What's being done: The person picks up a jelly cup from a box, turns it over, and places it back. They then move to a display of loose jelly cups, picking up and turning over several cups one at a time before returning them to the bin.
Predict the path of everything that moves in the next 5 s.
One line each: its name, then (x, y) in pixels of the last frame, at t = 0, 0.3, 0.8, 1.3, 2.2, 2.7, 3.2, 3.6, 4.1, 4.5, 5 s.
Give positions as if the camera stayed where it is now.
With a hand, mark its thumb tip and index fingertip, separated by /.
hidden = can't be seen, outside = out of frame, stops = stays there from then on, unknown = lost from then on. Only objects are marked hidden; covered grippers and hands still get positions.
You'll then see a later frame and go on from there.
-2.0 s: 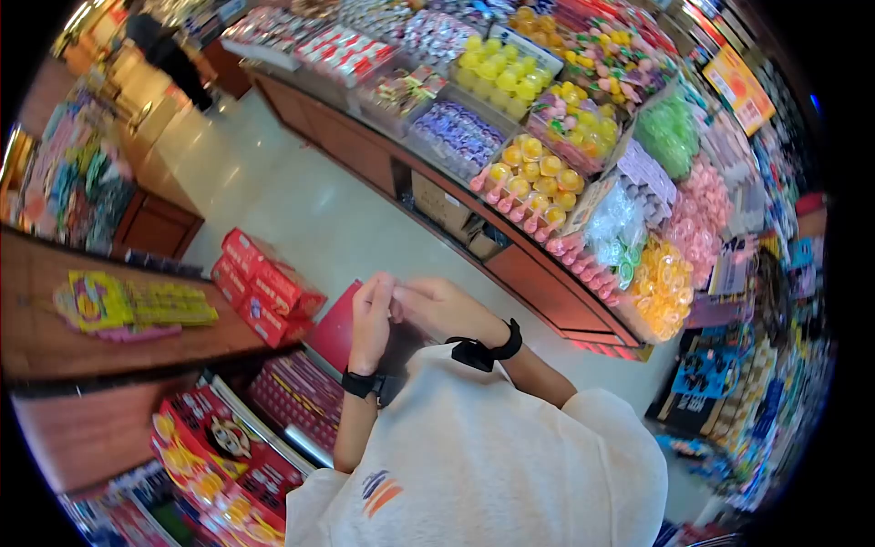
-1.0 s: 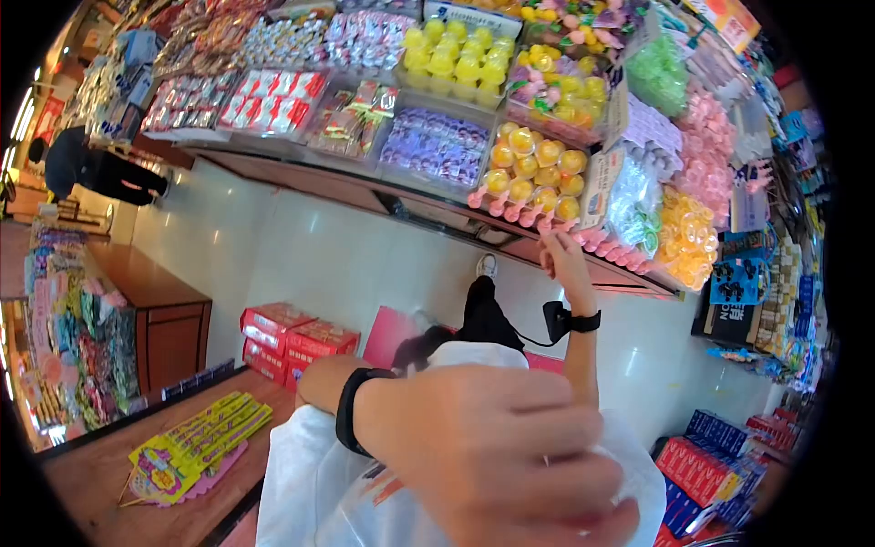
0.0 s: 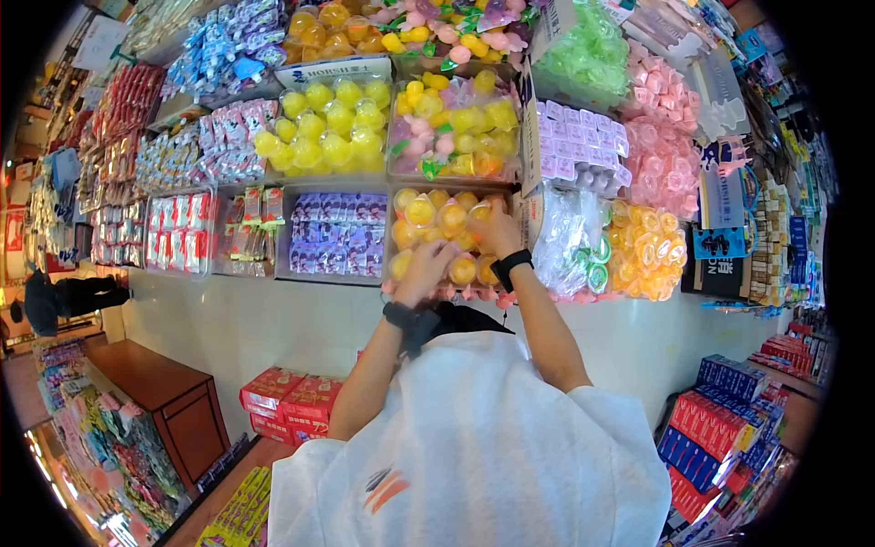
orange jelly cup with yellow tab: (483, 215) (488, 222) (483, 242) (501, 267) (548, 309) (444, 400) outside outside outside outside outside
left hand: (455, 245)/(456, 255) (460, 231)/(468, 241) (474, 230)/(483, 226) (486, 253)/(485, 246) (537, 319)/(528, 326) (411, 448)/(406, 443) outside outside outside outside outside
right hand: (469, 219)/(494, 203) (482, 228)/(501, 213) (493, 262)/(504, 239) (531, 260)/(529, 272) (594, 317)/(590, 331) (469, 422)/(487, 427) outside outside outside outside outside

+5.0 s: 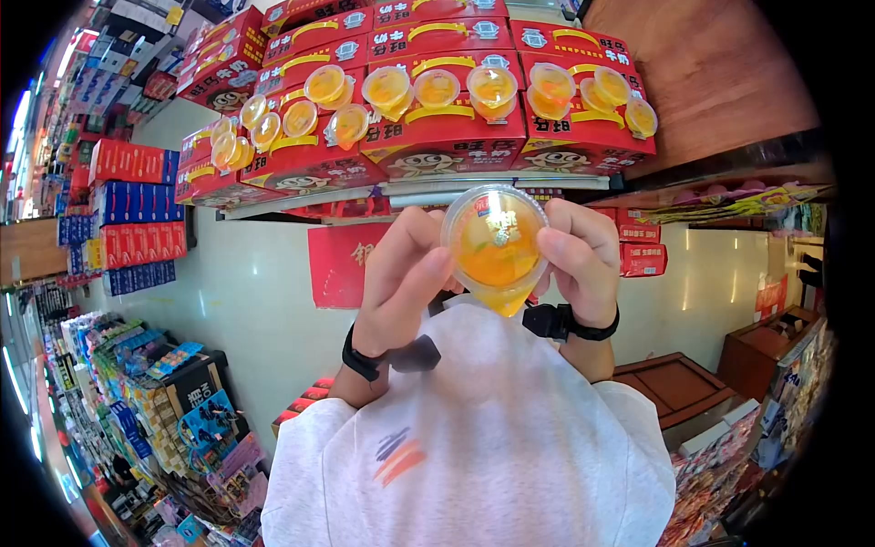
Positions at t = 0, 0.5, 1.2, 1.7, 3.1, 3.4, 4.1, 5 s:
orange jelly cup with yellow tab: (495, 242) (435, 195) (345, 159) (345, 158) (340, 164) (335, 162) stops
left hand: (438, 254)/(446, 260) (285, 183)/(294, 193) (184, 149)/(192, 151) (183, 154)/(191, 155) (181, 158)/(185, 162) (181, 159)/(187, 162) stops
right hand: (548, 231)/(558, 263) (375, 148)/(403, 184) (221, 117)/(237, 137) (218, 121)/(234, 140) (216, 126)/(234, 144) unknown

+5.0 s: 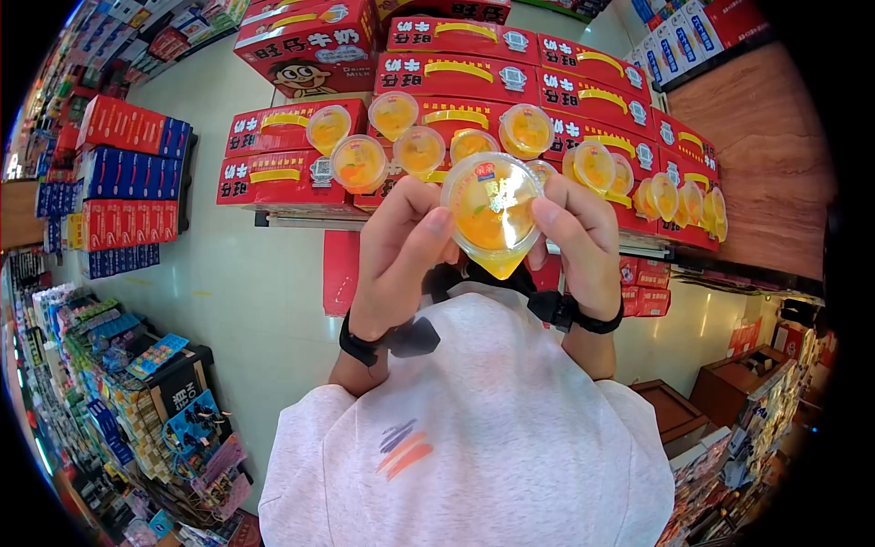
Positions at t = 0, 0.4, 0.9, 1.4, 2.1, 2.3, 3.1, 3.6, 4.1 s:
orange jelly cup with yellow tab: (492, 206) (470, 159) (432, 143) (424, 149) (425, 151) (509, 114) (509, 114) (509, 114) hidden
left hand: (436, 213)/(444, 224) (428, 170)/(431, 176) (406, 151)/(394, 162) (399, 154)/(390, 164) (393, 151)/(383, 157) (403, 159)/(398, 170) (607, 290)/(582, 294) (651, 451)/(638, 453) (618, 514)/(609, 514)
right hand: (543, 200)/(551, 236) (510, 163)/(513, 190) (464, 138)/(467, 158) (447, 141)/(455, 158) (444, 142)/(455, 161) (448, 144)/(460, 167) (613, 300)/(596, 304) (651, 464)/(636, 463) (612, 522)/(609, 516)

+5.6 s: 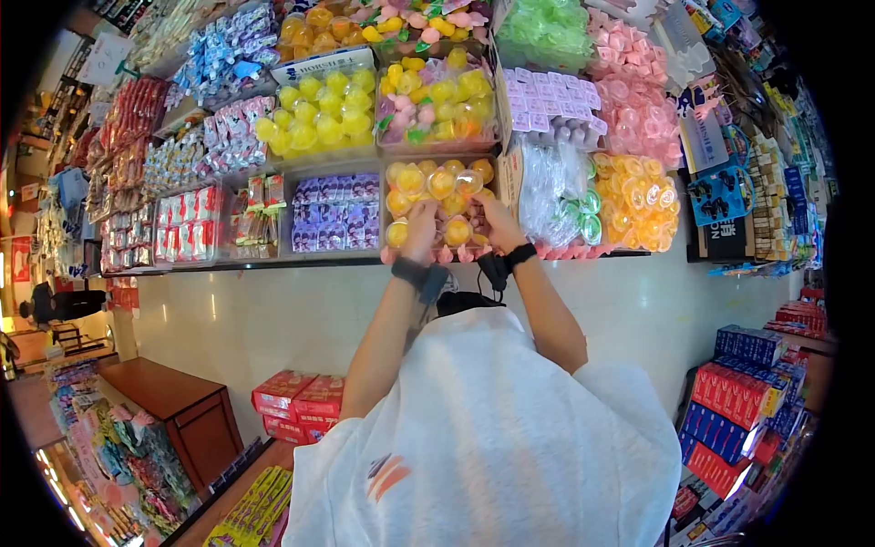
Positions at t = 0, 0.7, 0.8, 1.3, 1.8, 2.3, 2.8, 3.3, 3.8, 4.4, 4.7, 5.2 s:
orange jelly cup with orange tab: (468, 183) (471, 184) (471, 182) (470, 183) (481, 174) (487, 184) (494, 205) (403, 250) (298, 456) outside outside outside
left hand: (434, 200)/(441, 208) (470, 189)/(471, 184) (473, 186)/(473, 182) (463, 188)/(465, 196) (464, 162)/(469, 170) (451, 166)/(469, 181) (447, 187)/(467, 207) (347, 256)/(371, 282) (268, 472)/(299, 475) outside outside outside
right hand: (474, 194)/(472, 205) (479, 184)/(476, 187) (479, 182)/(477, 185) (485, 182)/(488, 182) (503, 167)/(502, 176) (516, 163)/(521, 180) (528, 176)/(535, 196) (431, 211)/(442, 226) (287, 438)/(305, 435) outside outside outside

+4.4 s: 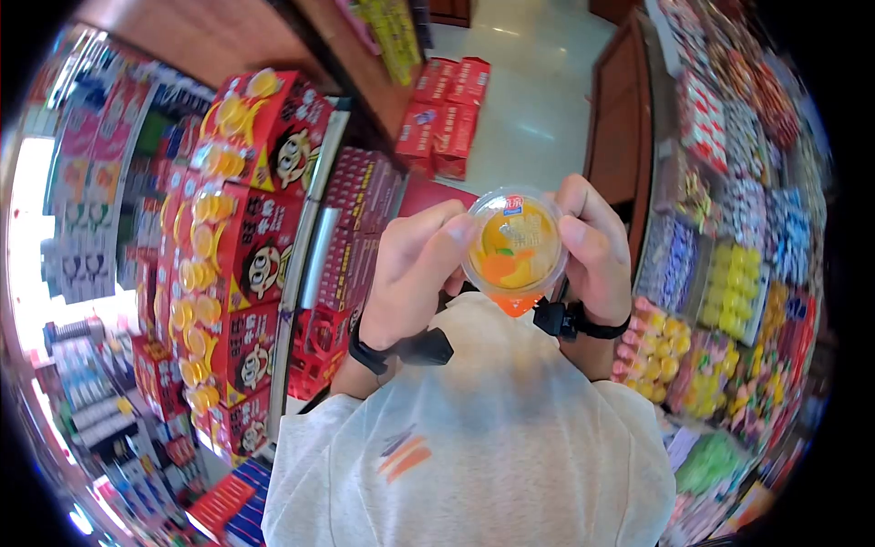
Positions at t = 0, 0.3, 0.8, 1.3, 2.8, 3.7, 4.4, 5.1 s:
orange jelly cup with orange tab: (514, 243) (373, 229) (280, 129) (245, 97) (172, 269) (170, 285) (190, 315) (201, 314)
left hand: (462, 216)/(461, 262) (288, 234)/(318, 268) (216, 139)/(239, 157) (191, 114)/(213, 117) (141, 293)/(152, 290) (142, 308)/(152, 303) (168, 333)/(179, 333) (188, 328)/(198, 331)
right hand: (568, 217)/(566, 237) (360, 186)/(384, 202) (254, 82)/(272, 89) (216, 65)/(231, 64) (143, 254)/(152, 254) (139, 274)/(149, 271) (169, 306)/(176, 302) (184, 310)/(191, 304)

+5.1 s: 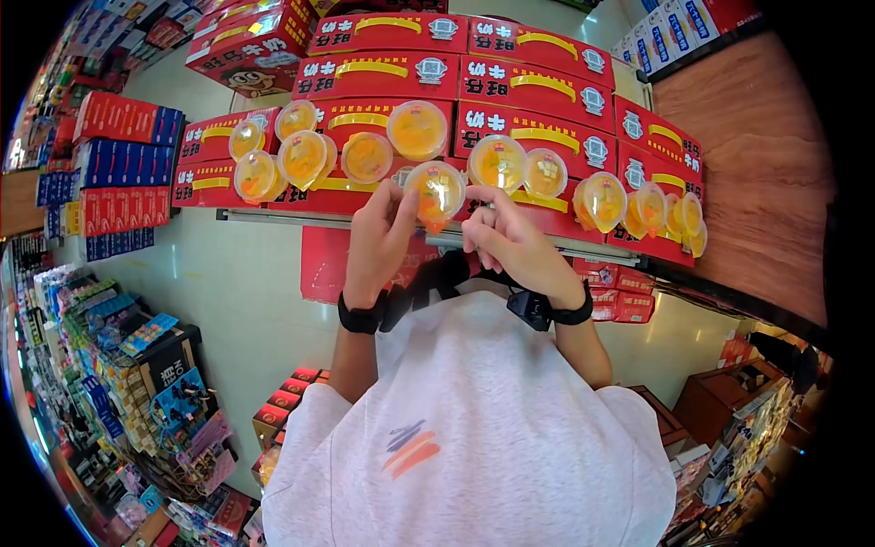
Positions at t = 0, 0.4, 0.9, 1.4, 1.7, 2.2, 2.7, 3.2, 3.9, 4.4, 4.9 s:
left hand: (414, 195)/(410, 208) (414, 188)/(410, 202) (403, 185)/(397, 201) (427, 220)/(425, 239) (522, 256)/(510, 275) (641, 431)/(644, 421) (594, 538)/(585, 530) outside outside outside/(439, 539) (431, 541)/(435, 530)
right hand: (469, 227)/(464, 202) (468, 240)/(469, 192) (477, 246)/(471, 196) (525, 248)/(501, 247) (649, 282)/(571, 260) (654, 478)/(655, 429) outside/(568, 541) outside outside outside/(429, 540) (423, 534)/(428, 525)

